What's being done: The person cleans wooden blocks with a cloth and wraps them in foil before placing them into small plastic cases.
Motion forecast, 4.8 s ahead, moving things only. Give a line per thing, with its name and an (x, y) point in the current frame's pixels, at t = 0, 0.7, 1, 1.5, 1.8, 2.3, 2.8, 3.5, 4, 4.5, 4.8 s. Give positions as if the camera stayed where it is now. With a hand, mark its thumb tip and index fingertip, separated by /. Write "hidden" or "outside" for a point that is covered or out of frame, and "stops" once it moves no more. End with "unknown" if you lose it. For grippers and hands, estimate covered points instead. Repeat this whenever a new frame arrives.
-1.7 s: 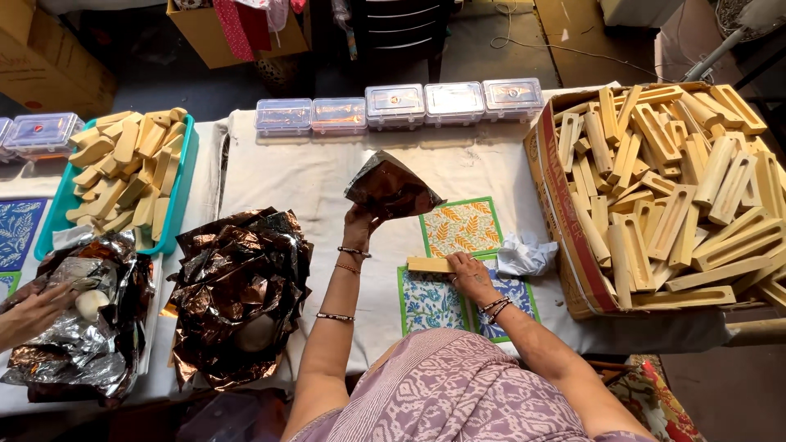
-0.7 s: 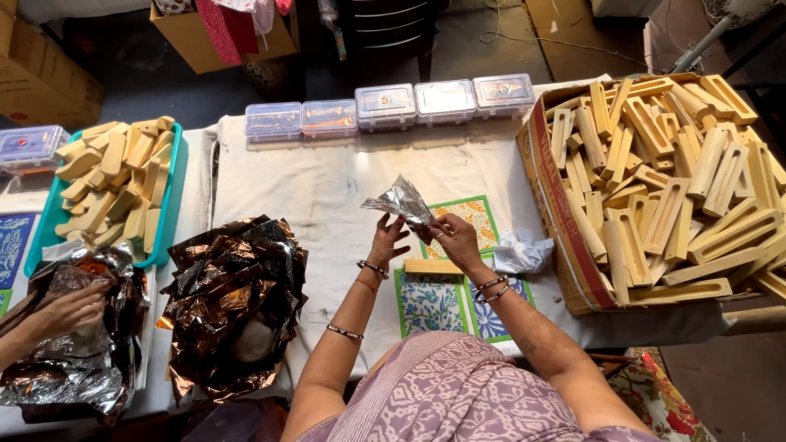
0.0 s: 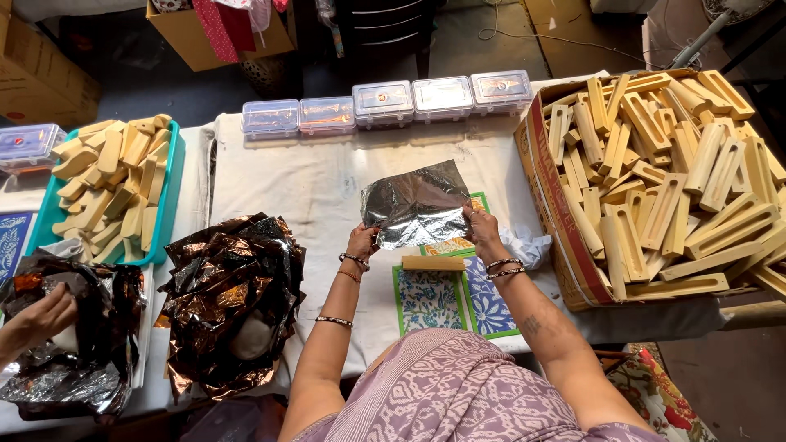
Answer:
copper and silver foil sheet: (416, 205) (409, 205) (419, 201) (428, 201) (420, 197) (426, 217) (420, 224) (420, 218) (419, 220) (417, 225) (418, 227)
grooved wooden block: (432, 263) (426, 263) (434, 266) (452, 256) (462, 251) (429, 232) (414, 263) (420, 253) hidden hidden hidden
left hand: (379, 228)/(379, 222) (383, 243)/(362, 211) (366, 239)/(381, 205) (398, 210)/(415, 186) (399, 205)/(400, 210) (429, 274)/(435, 264) (408, 285)/(410, 282) (407, 252)/(407, 250) (405, 244)/(409, 236) (403, 258)/(412, 245) (405, 261)/(413, 245)
right hand: (465, 206)/(464, 209) (438, 273)/(433, 255) (442, 278)/(445, 263) (463, 271)/(468, 258) (470, 266)/(475, 253) (438, 248)/(443, 230) (434, 271)/(424, 255) (443, 260)/(426, 248) (431, 255)/(428, 246) (442, 242)/(446, 249) (453, 229)/(455, 225)

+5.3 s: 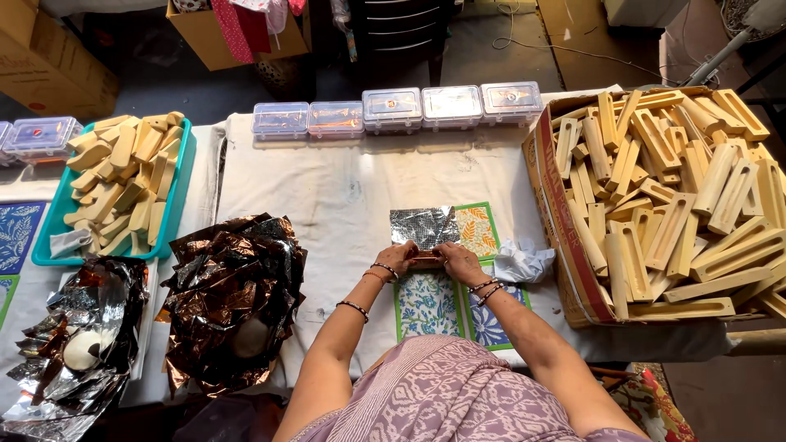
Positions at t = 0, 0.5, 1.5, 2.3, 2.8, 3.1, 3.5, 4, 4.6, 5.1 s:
copper and silver foil sheet: (425, 232) (424, 231) (419, 232) (419, 240) (419, 240) (421, 249) (423, 250) (423, 252) (430, 211) (434, 211)
left hand: (411, 260)/(415, 248) (413, 252)/(414, 247) (406, 252)/(408, 241) (405, 255)/(406, 243) (408, 254)/(409, 244) (404, 254)/(407, 245) (407, 249)/(410, 240) (401, 253)/(409, 239) (419, 230)/(421, 200) (425, 229)/(428, 207)
right hand: (440, 257)/(434, 249) (437, 252)/(436, 249) (436, 243)/(436, 241) (438, 251)/(437, 244) (435, 250)/(435, 240) (438, 253)/(438, 247) (439, 247)/(438, 243) (441, 258)/(436, 243) (458, 226)/(446, 232) (454, 235)/(441, 229)

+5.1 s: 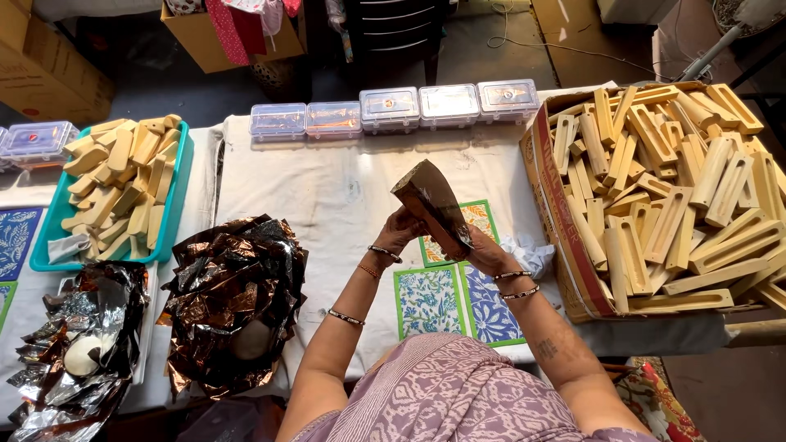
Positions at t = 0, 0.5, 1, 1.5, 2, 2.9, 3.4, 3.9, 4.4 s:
copper and silver foil sheet: (432, 207) (419, 220) (416, 238) (421, 266) (411, 242) (436, 227) (433, 222) (458, 218) (466, 212)
left hand: (424, 225)/(427, 204) (413, 212)/(420, 202) (407, 224)/(413, 214) (412, 262)/(417, 259) (408, 237)/(406, 235) (411, 226)/(414, 214) (400, 213)/(400, 208) (430, 213)/(429, 211) (428, 199)/(425, 202)
right hand: (452, 232)/(440, 225) (445, 228)/(431, 214) (440, 240)/(428, 226) (439, 270)/(427, 259) (427, 266)/(423, 243) (467, 232)/(458, 220) (463, 239)/(457, 214) (496, 212)/(487, 203) (504, 221)/(493, 202)

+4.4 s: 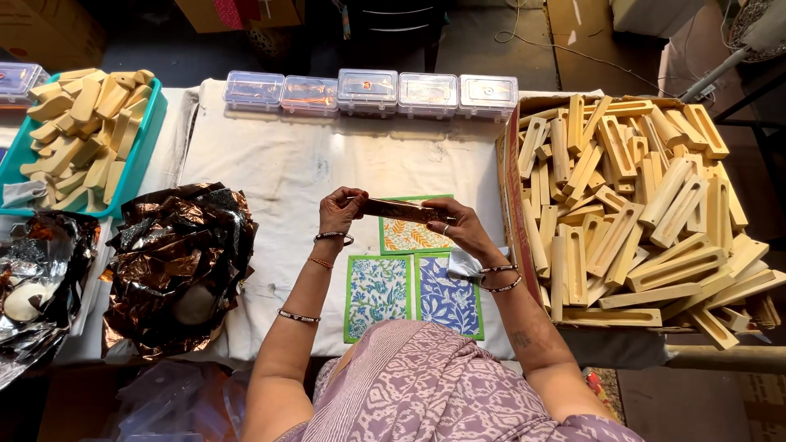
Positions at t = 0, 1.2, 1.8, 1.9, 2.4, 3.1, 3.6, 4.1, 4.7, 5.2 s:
copper and silver foil sheet: (400, 211) (491, 179) (495, 184) (495, 184) (486, 182) stops
grooved wooden block: hidden hidden hidden hidden hidden (568, 144) (566, 143) (417, 178) (357, 233) (375, 240)
grooved wooden block: hidden hidden hidden hidden hidden hidden hidden (541, 144) (546, 143) (407, 217)
left hand: (365, 193)/(364, 195) (354, 261)/(358, 259) (354, 257)/(357, 254) (355, 256)/(358, 254) (356, 253)/(360, 250) (358, 250)/(361, 247) (360, 248)/(362, 248) (384, 201)/(382, 189) (348, 205)/(356, 209) (364, 217)/(371, 219)
right hand: (429, 225)/(424, 205) (502, 197)/(496, 197) (509, 207)/(504, 206) (506, 207)/(504, 208) (510, 154)/(508, 153) (532, 165)/(544, 157) (533, 161)/(548, 157) (464, 188)/(466, 175) (549, 165)/(562, 154) (418, 225)/(419, 218)

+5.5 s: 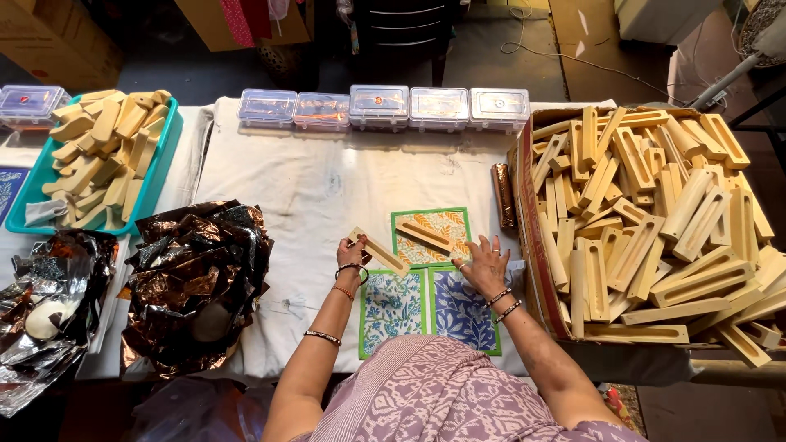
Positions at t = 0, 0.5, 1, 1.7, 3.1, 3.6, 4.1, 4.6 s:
grooved wooden block: (379, 252) (378, 263) (390, 249) hidden (409, 246) (414, 239) (409, 245) (429, 223)
pale blue cloth: (512, 270) (490, 266) (464, 236) (410, 223) (467, 231) (433, 215) (418, 226) (409, 235)
left hand: (367, 235)/(361, 236) (367, 280)/(358, 262) (383, 261)/(381, 252) (389, 225)/(401, 241) (411, 269)/(404, 262) (419, 260)/(412, 240) (414, 240)/(419, 237) (413, 251)/(409, 247)
right hand: (455, 258)/(466, 235) (471, 279)/(479, 257) (460, 231)/(478, 217) (400, 225)/(403, 221) (488, 211)/(474, 223) (432, 191)/(438, 200) (414, 208)/(420, 209) (404, 224)/(408, 222)

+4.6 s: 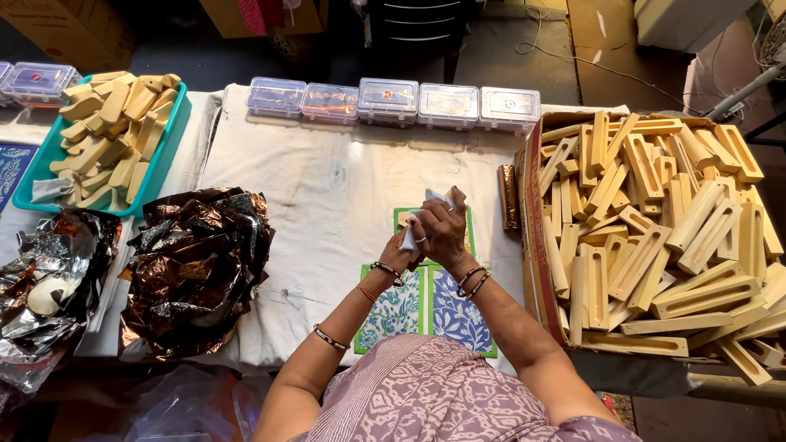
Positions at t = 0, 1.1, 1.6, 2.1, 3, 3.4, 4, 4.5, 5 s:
grooved wooden block: (437, 219) (430, 248) (439, 216) (423, 219) (418, 243) (398, 241) (383, 239) stops
grooved wooden block: (425, 234) (425, 234) (425, 234) (425, 234) (425, 234) (425, 229) (409, 244) (408, 237) (416, 220)
pale blue cloth: (422, 220) (461, 226) (403, 244) (459, 186) (432, 214) (442, 241) (431, 237) (415, 212) (415, 208)
left hand: (420, 246)/(416, 242) (419, 256)/(417, 246) (428, 257)/(426, 237) (430, 250)/(417, 232) (426, 260)/(420, 231) (402, 252)/(398, 255) (407, 261)/(405, 243) (397, 220)/(409, 255) (398, 222)/(412, 244)
right hand: (413, 218)/(417, 217) (449, 229)/(447, 225) (399, 240)/(405, 221) (456, 176)/(462, 180) (418, 214)/(423, 210) (440, 247)/(444, 226) (431, 247)/(425, 231) (415, 214)/(412, 204) (404, 225)/(402, 210)

